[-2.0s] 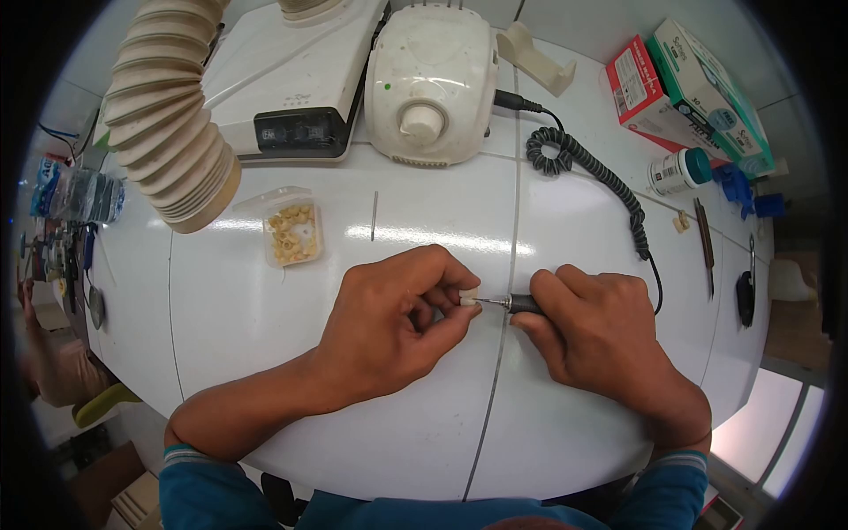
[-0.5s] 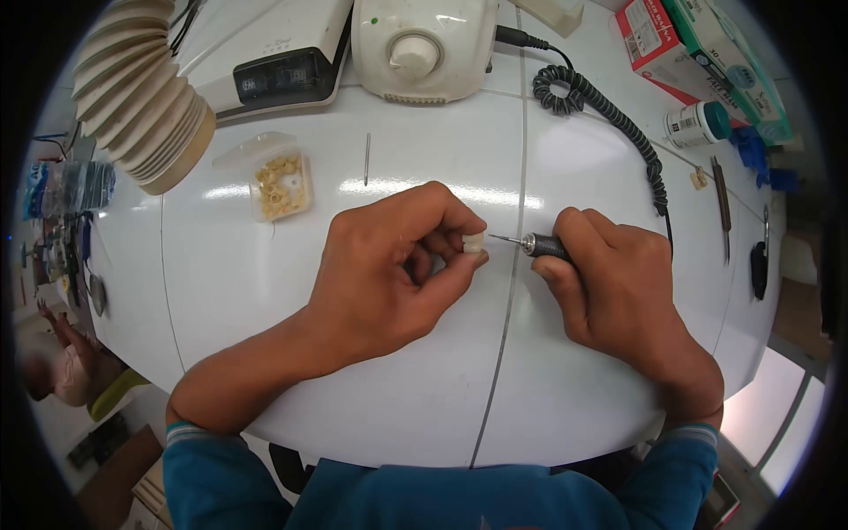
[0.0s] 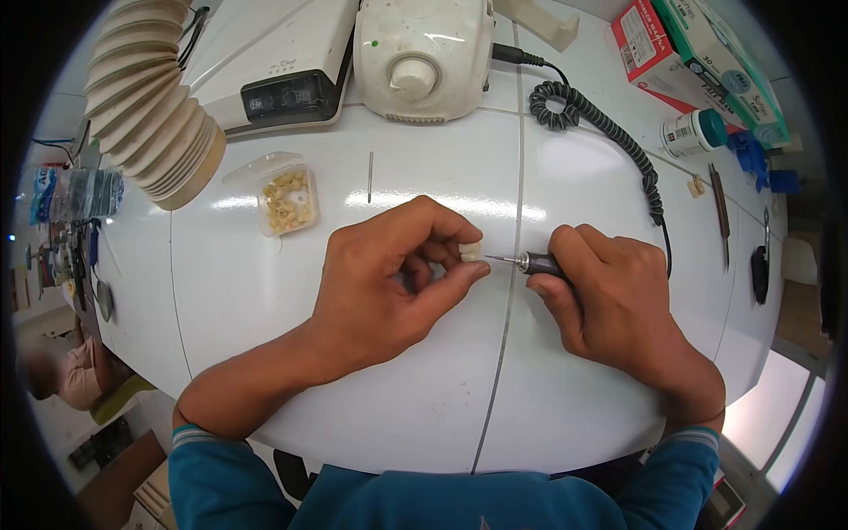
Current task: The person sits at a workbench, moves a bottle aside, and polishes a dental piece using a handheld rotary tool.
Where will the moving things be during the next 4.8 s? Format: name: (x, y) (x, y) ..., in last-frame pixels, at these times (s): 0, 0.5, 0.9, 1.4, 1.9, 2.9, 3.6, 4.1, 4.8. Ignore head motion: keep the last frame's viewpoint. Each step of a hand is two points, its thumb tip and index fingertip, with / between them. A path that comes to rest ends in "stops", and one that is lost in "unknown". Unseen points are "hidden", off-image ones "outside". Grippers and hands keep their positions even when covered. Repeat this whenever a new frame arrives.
black corded rotary handpiece: (543, 264) (541, 264) (538, 261) (543, 253) (537, 257) (533, 260) (529, 264) stops

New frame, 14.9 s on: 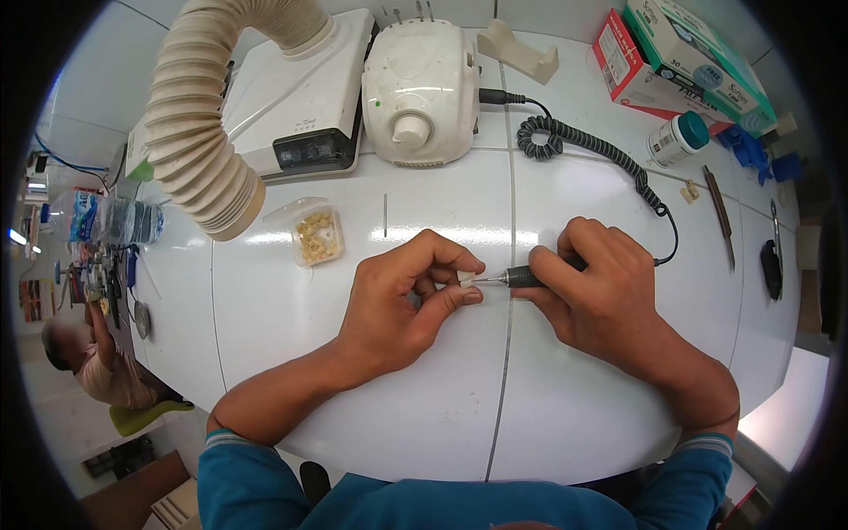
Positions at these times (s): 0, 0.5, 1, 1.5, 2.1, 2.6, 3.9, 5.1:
small ivory dental piece: (466, 278) (467, 278) (466, 273) hidden hidden (447, 272) (455, 261) (457, 265)
left hand: (466, 294)/(465, 270) (466, 294)/(465, 270) (467, 291)/(466, 263) (460, 289)/(465, 278) (463, 288)/(450, 285) (460, 285)/(448, 265) (457, 280)/(454, 249) (460, 285)/(457, 255)

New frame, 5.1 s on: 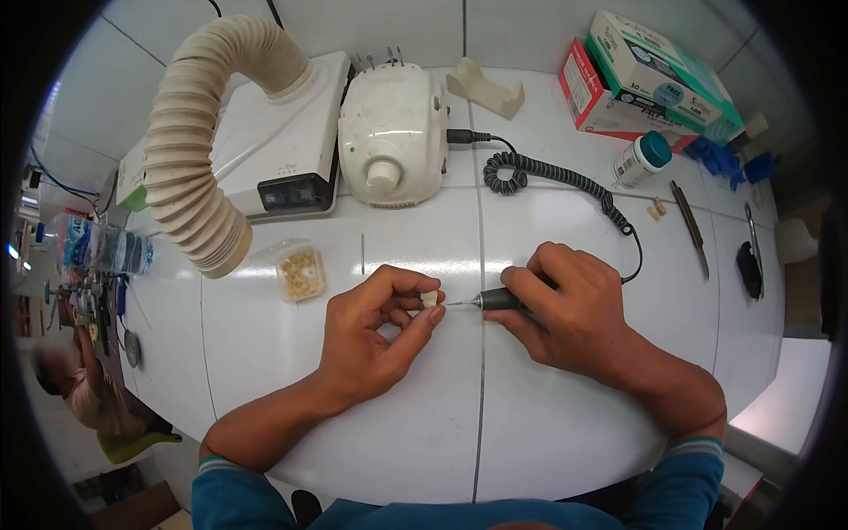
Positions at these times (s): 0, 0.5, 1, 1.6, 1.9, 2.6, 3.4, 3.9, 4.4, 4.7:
small ivory dental piece: (429, 298) (429, 301) (441, 271) (459, 270) (462, 275) stops
black corded rotary handpiece: (501, 299) (502, 298) (519, 270) (519, 280) (519, 276) stops
left hand: (433, 316)/(430, 288) (433, 317)/(430, 289) (450, 287)/(443, 264) (460, 288)/(459, 260) (465, 294)/(462, 264) (465, 294)/(457, 265) stops
right hand: (494, 317)/(518, 293) (497, 313)/(521, 289) (509, 287)/(532, 268) (506, 295)/(539, 284) (508, 291)/(542, 284) (508, 289)/(543, 284) stops

